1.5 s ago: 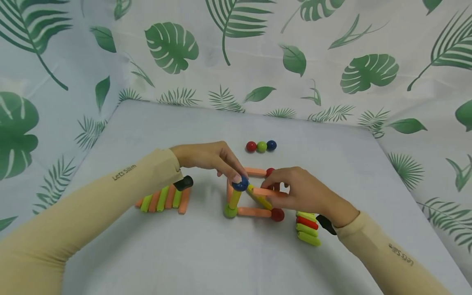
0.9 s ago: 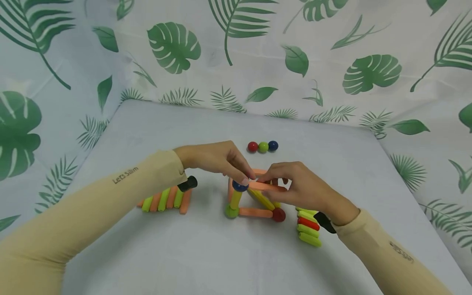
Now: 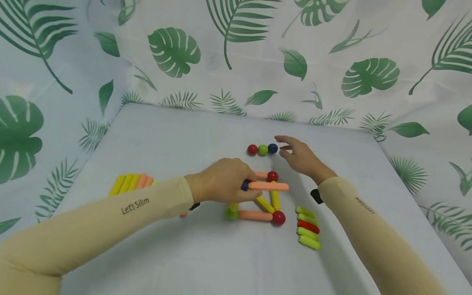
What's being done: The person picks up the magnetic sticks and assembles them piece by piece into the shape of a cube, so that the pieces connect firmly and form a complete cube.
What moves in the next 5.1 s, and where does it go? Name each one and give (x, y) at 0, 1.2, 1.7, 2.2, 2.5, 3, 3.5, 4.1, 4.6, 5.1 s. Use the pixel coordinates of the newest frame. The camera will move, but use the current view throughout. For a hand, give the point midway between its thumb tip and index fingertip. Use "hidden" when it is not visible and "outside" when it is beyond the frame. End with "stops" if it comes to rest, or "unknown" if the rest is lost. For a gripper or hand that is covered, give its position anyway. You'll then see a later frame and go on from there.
magnetic stick and ball frame: (254, 198) (254, 198) (254, 197) (254, 196) (255, 195) (255, 195) (255, 195) (256, 195) (254, 195) (253, 185)
long orange magnetic stick: (268, 186) (270, 186) (268, 184) (267, 182) (267, 179) (266, 179) (266, 180) (267, 180) (266, 179) (262, 170)
blue magnetic ball: (273, 148) (292, 183) (295, 184) (295, 185) (294, 181) (294, 181) (293, 182) (295, 183) (293, 182) (289, 172)
long orange magnetic stick: (183, 214) (183, 214) (183, 214) (183, 214) (183, 214) (183, 214) (188, 207) (207, 252) (242, 242) (251, 224)
left hand: (262, 195) (270, 191) (267, 190) (264, 189) (261, 186) (261, 186) (260, 186) (260, 186) (260, 186) (259, 177)
right hand: (284, 145) (297, 184) (299, 185) (295, 241) (237, 262) (196, 247) (192, 237) (212, 244) (252, 245) (257, 225)

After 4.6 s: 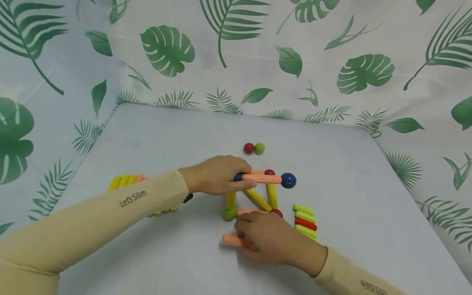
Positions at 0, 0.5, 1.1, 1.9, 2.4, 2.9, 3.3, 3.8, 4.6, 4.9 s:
magnetic stick and ball frame: (251, 193) (249, 184) stops
long orange magnetic stick: (262, 178) (259, 168) (260, 170) (258, 169) (260, 173) stops
blue magnetic ball: (288, 180) (284, 170) (286, 171) stops
long orange magnetic stick: (237, 242) (246, 223) (280, 189) stops
short lime magnetic stick: (303, 209) (303, 209) (302, 208) (301, 208) (301, 206) (276, 213) (244, 199) (242, 195) stops
left hand: (257, 185) (255, 176) (256, 176) (250, 169) stops
right hand: (249, 244) (253, 224) (281, 192) (308, 209) (308, 208) (278, 212) (250, 199) (248, 194) (197, 227) (193, 221)

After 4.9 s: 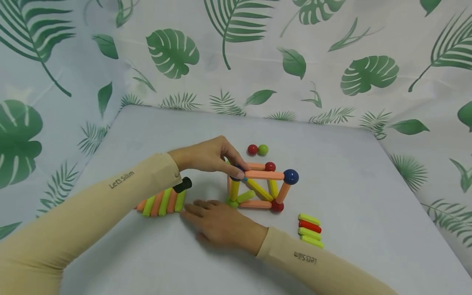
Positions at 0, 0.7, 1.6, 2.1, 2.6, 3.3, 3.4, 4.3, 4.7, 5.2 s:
long lime magnetic stick: (180, 200) (193, 228) (265, 192) (266, 189) (261, 201) (263, 209) (264, 212) (266, 213) (269, 204) (272, 194)
right hand: (197, 222) (201, 221) (266, 196) (267, 190) (265, 204) (269, 209) (269, 210) (268, 211) (276, 202) (282, 192)

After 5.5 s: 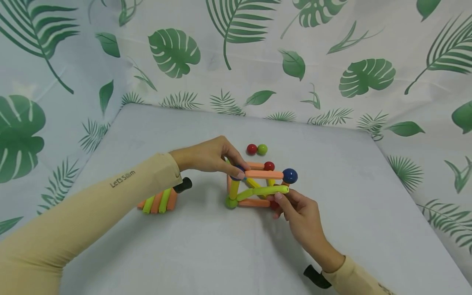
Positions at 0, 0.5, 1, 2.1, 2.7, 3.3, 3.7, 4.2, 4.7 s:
magnetic stick and ball frame: (254, 186) (255, 186) (255, 187) (255, 187) (253, 187) (246, 190) stops
long orange magnetic stick: (264, 175) (264, 174) (265, 174) (266, 175) (262, 173) (252, 181) (246, 180) stops
blue magnetic ball: (290, 175) (290, 175) (290, 174) (292, 176) (289, 177) (278, 193) (270, 196) (273, 188) (273, 189)
long orange magnetic stick: (283, 188) (283, 188) (283, 188) (281, 197) (276, 195) (268, 208) (262, 210) (263, 205) (263, 205)
short lime magnetic stick: (246, 194) (246, 194) (246, 194) (244, 195) (241, 194) (231, 196) (226, 194) stops
long lime magnetic stick: (271, 190) (270, 188) (271, 187) (267, 186) (264, 186) (255, 194) (248, 194) stops
left hand: (254, 175) (253, 176) (254, 176) (256, 175) (253, 172) (241, 174) (235, 171) stops
right hand: (281, 193) (289, 192) (292, 178) (291, 178) (290, 176) (279, 193) (269, 196) (278, 183) (276, 183)

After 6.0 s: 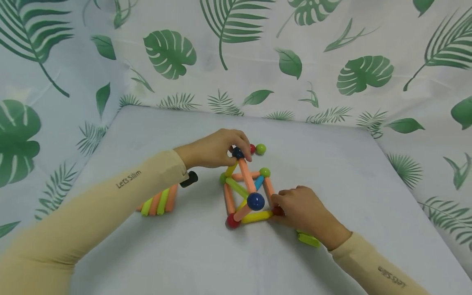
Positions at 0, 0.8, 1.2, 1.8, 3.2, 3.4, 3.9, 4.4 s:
magnetic stick and ball frame: (248, 193) (244, 185) stops
long orange magnetic stick: (247, 176) (237, 163) (233, 163) stops
blue magnetic ball: (255, 202) (241, 188) (235, 186) stops
long orange magnetic stick: (242, 212) (233, 200) (228, 198) stops
short lime magnetic stick: (231, 183) (228, 171) stops
long lime magnetic stick: (242, 193) (233, 178) (228, 176) hidden hidden hidden hidden hidden
long orange magnetic stick: (171, 197) (171, 197) (171, 197) (171, 197) (171, 197) (171, 197) (176, 197) (190, 209)
left hand: (251, 161) (244, 147) (244, 149) stops
right hand: (282, 216) (252, 202) (247, 201) (243, 201) (194, 238) (189, 230) (184, 218) (206, 226)

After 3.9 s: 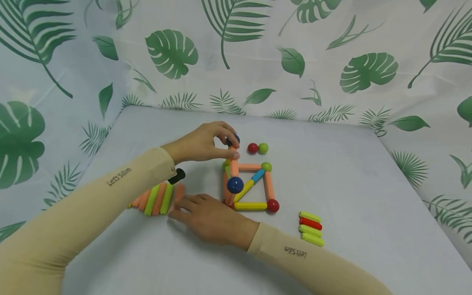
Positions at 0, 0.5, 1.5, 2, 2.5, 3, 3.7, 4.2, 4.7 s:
long orange magnetic stick: (178, 197) (193, 209) (220, 224) (234, 235) (263, 197) (264, 188) (261, 185) stops
left hand: (246, 152) (246, 153) (247, 153) (247, 153) (247, 156) (257, 168) (257, 189) (257, 188) (254, 185)
right hand: (187, 218) (209, 226) (228, 228) (245, 236) (272, 199) (272, 191) (279, 176) (276, 144) (281, 150)

